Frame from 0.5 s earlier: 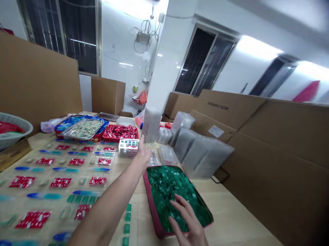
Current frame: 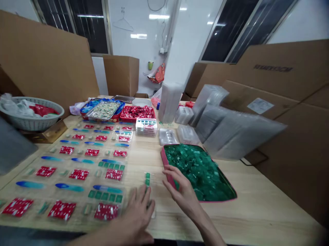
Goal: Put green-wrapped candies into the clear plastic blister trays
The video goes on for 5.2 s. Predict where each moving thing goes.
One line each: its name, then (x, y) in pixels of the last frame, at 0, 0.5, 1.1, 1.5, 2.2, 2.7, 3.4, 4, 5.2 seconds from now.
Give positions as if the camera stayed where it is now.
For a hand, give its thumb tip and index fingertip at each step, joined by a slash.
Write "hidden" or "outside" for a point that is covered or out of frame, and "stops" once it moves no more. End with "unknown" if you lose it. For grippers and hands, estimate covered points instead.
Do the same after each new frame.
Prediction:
clear blister tray for green candies: (146, 191) (135, 181) (118, 143) (118, 146) stops
clear blister tray for green candies: hidden hidden hidden hidden hidden (164, 134) (147, 186) (143, 193) (143, 193)
left hand: (151, 236)/(156, 203) (133, 189)/(140, 183) (109, 135)/(108, 135) (122, 150)/(123, 143) (128, 170)/(131, 154) unknown
right hand: (165, 179)/(162, 173) (158, 163)/(153, 160) (125, 145)/(128, 145) (131, 146)/(132, 147) unknown

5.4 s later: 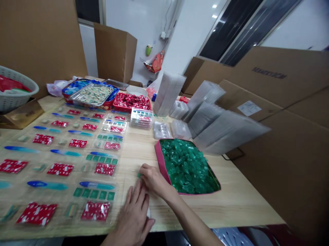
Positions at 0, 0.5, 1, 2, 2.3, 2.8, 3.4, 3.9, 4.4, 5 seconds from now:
green-wrapped candy: hidden hidden hidden hidden (173, 172) (148, 191) (145, 204) (140, 187) stops
left hand: (150, 218)/(150, 194) (149, 215)/(149, 196) (145, 212)/(145, 197) (146, 211)/(145, 197) (145, 211)/(145, 197) (142, 201)/(146, 192) (145, 209)/(143, 206) (137, 190)/(141, 187) (137, 186)/(141, 188) (141, 185)/(141, 183)
right hand: (144, 175)/(141, 179) (179, 172)/(171, 169) (149, 181)/(141, 180) (173, 177)/(168, 174) (173, 175)/(171, 171) (148, 192)/(148, 187) (146, 209)/(147, 203) (143, 188)/(141, 190) (146, 187)/(139, 186) (184, 181)/(179, 177)

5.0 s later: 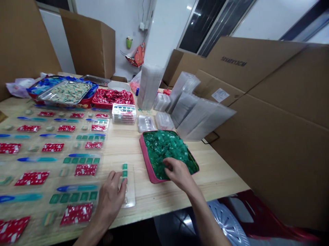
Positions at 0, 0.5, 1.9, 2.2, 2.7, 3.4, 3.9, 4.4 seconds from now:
green-wrapped candy: (166, 166) (133, 183) (124, 189) stops
left hand: (124, 179)/(125, 177) (134, 185)/(132, 183) (120, 187)/(124, 189) (118, 185)/(122, 187) (118, 184)/(122, 183) (112, 181)/(114, 178) (117, 185)/(117, 184) (116, 191)/(102, 201)
right hand: (166, 169)/(161, 165) (134, 186)/(135, 179) (129, 188)/(126, 190) (128, 187)/(122, 188) (127, 189)/(121, 189) (127, 188)/(122, 187) (142, 178)/(135, 177) (162, 169)/(159, 170)

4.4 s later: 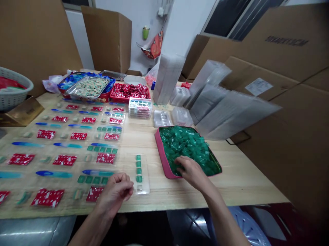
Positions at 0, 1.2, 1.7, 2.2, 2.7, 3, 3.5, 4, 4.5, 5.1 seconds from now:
clear blister tray for green candies: (137, 174) (137, 174) (137, 174) (137, 174) (137, 174) (137, 174) (137, 174) (137, 174) (143, 191) (121, 143)
green-wrapped candy: (138, 157) (138, 157) (138, 157) (138, 157) (138, 157) (138, 157) (138, 157) (138, 157) (152, 179) (135, 140)
green-wrapped candy: (138, 164) (138, 164) (138, 164) (138, 164) (138, 164) (138, 164) (138, 164) (138, 164) (150, 186) (128, 141)
green-wrapped candy: (139, 171) (139, 171) (139, 171) (139, 171) (139, 171) (139, 171) (139, 171) (139, 171) (147, 193) (121, 141)
green-wrapped candy: (139, 179) (139, 179) (139, 179) (139, 179) hidden hidden hidden hidden (143, 202) (112, 141)
green-wrapped candy: (178, 165) (148, 191) (140, 187) (139, 189) hidden hidden hidden hidden hidden hidden
left hand: (135, 181)/(122, 187) (147, 195)/(146, 194) (138, 190)/(140, 190) (136, 191)/(140, 191) (126, 173)/(139, 175) (131, 176)/(139, 175) (130, 173)/(143, 171) (142, 208)/(145, 186) (139, 214)/(145, 208) (109, 137)/(108, 136)
right hand: (180, 166)/(176, 166) (148, 198)/(147, 190) (142, 189)/(144, 192) (142, 189)/(134, 188) (141, 184)/(137, 182) (143, 180)/(141, 187) (140, 172)/(142, 170) (192, 99)/(196, 91) (149, 164)/(149, 164) (133, 140)/(133, 140)

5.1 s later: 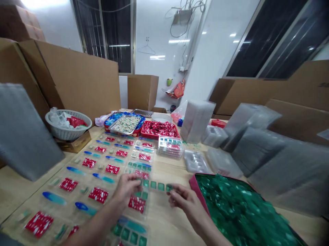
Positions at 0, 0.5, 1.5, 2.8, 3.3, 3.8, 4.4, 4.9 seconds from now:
clear blister tray for green candies: (154, 188) (145, 150) (143, 151) (143, 151) (143, 151) (143, 151) (143, 151) hidden
green-wrapped candy: (169, 188) (152, 152) (151, 152) (151, 152) (151, 152) (151, 152) (151, 152) hidden
green-wrapped candy: (161, 187) (149, 151) (147, 152) (147, 152) (147, 152) (147, 152) (147, 152) hidden
green-wrapped candy: (153, 185) (145, 150) (143, 151) (143, 151) (143, 151) (143, 151) (143, 151) hidden
green-wrapped candy: (145, 184) (141, 149) (139, 150) (139, 150) (139, 150) (139, 150) (139, 150) hidden
clear tray with red, green and blue sweets: (129, 236) (129, 236) (129, 236) outside (137, 199) (140, 175) (146, 173) (145, 145)
clear tray with red, green and blue sweets: (134, 199) (134, 199) (134, 199) (134, 199) (137, 189) (141, 181) (146, 180) (146, 150)
clear tray with red, green and blue sweets: (139, 172) (139, 172) (139, 172) (139, 172) (139, 172) (142, 177) (146, 184) (146, 154)
clear tray with red, green and blue sweets: (142, 155) (142, 155) (142, 155) (142, 155) (142, 155) (142, 155) (142, 155) (147, 164)
left hand: (144, 179)/(141, 177) (139, 150)/(138, 145) (141, 217)/(145, 184) outside/(119, 224) (130, 199)/(127, 181) unknown
right hand: (170, 190)/(167, 188) (148, 149)/(152, 151) (180, 238)/(178, 234) outside/(154, 231) (142, 211)/(151, 185) (147, 180)/(155, 168) (152, 176)/(161, 166) (149, 147)/(156, 141)

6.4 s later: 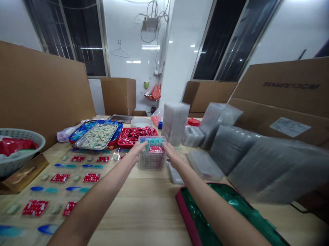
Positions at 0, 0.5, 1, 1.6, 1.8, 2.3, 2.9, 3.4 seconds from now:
clear tray with red and blue sweets: (121, 156) (126, 158) (122, 176) (116, 223) (115, 227) (109, 239) stops
empty clear blister tray: hidden hidden (179, 171) (179, 171) (179, 171) (178, 175) (177, 171) (167, 238)
right hand: (163, 142)/(160, 143) (175, 148)/(174, 147) (209, 215)/(204, 212) (176, 179)/(176, 179) (181, 181)/(178, 182) (188, 181)/(187, 186) (181, 183)/(178, 185) outside

